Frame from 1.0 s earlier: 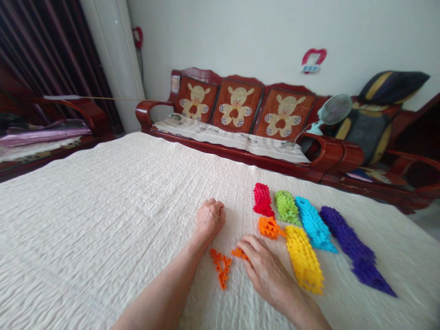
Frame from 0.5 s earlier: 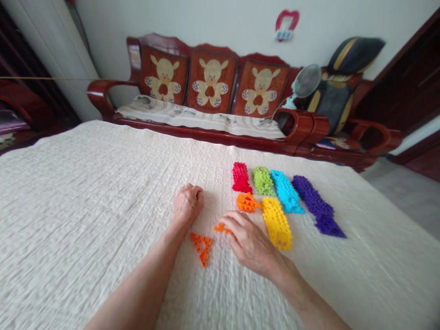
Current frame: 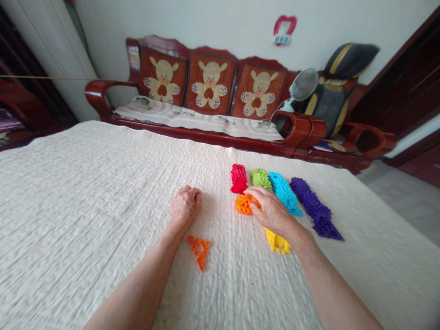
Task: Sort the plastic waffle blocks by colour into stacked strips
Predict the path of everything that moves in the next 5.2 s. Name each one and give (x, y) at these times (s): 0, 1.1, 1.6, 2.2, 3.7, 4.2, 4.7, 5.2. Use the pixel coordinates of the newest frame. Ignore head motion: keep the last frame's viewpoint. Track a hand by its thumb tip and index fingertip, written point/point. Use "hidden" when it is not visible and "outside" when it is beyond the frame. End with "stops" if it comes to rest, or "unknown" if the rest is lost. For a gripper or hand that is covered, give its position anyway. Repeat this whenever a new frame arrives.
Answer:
orange triangular waffle block: (199, 250) (204, 243) (229, 236) (249, 210) hidden hidden hidden hidden
left hand: (197, 195)/(200, 195) (194, 191)/(197, 190) (194, 192)/(197, 190) (194, 192)/(198, 190) (195, 193)/(198, 191) (195, 193)/(198, 191) (194, 192)/(197, 190) (195, 214)/(200, 211)
right hand: (253, 202)/(242, 193) (210, 254)/(199, 249) (238, 245)/(219, 225) (239, 230)/(227, 225) (248, 207)/(245, 192) (253, 229)/(247, 222) (244, 258)/(236, 255) (244, 255)/(236, 253)

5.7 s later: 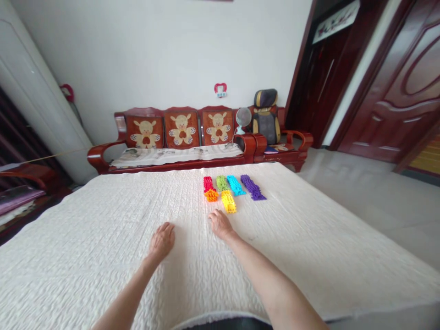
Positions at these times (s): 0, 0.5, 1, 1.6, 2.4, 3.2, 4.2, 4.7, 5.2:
stack of orange waffle blocks: (211, 195) (211, 195) (211, 195) (211, 195) (212, 195) (196, 205) (80, 222) (98, 216) (96, 217)
left hand: (172, 231)/(175, 227) (171, 232)/(175, 228) (171, 232)/(174, 231) (170, 232)/(174, 225) (213, 200)/(209, 188) (198, 212)/(193, 200) (84, 225)/(75, 218) (81, 227)/(78, 224) (117, 224)/(120, 223)
right hand: (212, 221)/(209, 220) (213, 226)/(209, 219) (213, 224)/(209, 219) (215, 223)/(209, 213) (216, 199)/(213, 189) unknown

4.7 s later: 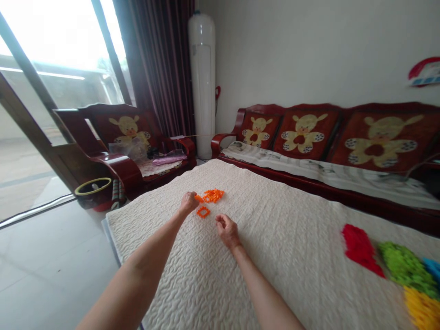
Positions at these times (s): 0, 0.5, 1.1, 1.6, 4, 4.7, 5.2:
stack of yellow waffle blocks: (423, 310) (423, 310) (423, 310) outside (210, 200) (204, 203) (204, 203)
left hand: (198, 201)/(197, 197) (222, 220)/(223, 219) (354, 280)/(362, 274) (403, 286)/(392, 274) (198, 201)/(198, 203) (235, 219)/(233, 217) (257, 213)/(255, 205)
right hand: (219, 223)/(215, 218) (263, 260)/(255, 251) outside outside (223, 196)/(228, 184) (309, 273)/(302, 263) (334, 274)/(324, 264)

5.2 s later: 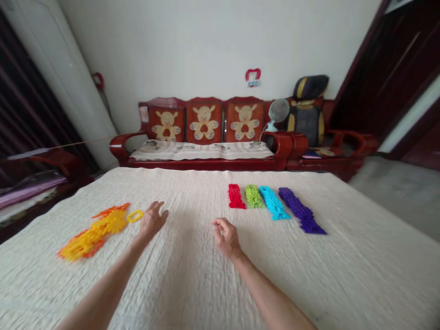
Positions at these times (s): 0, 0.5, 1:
left hand: (164, 210)/(163, 202) (233, 181)/(230, 179) (236, 189)/(237, 188)
right hand: (218, 227)/(212, 224) (238, 220)/(235, 211) (237, 219)/(237, 207)

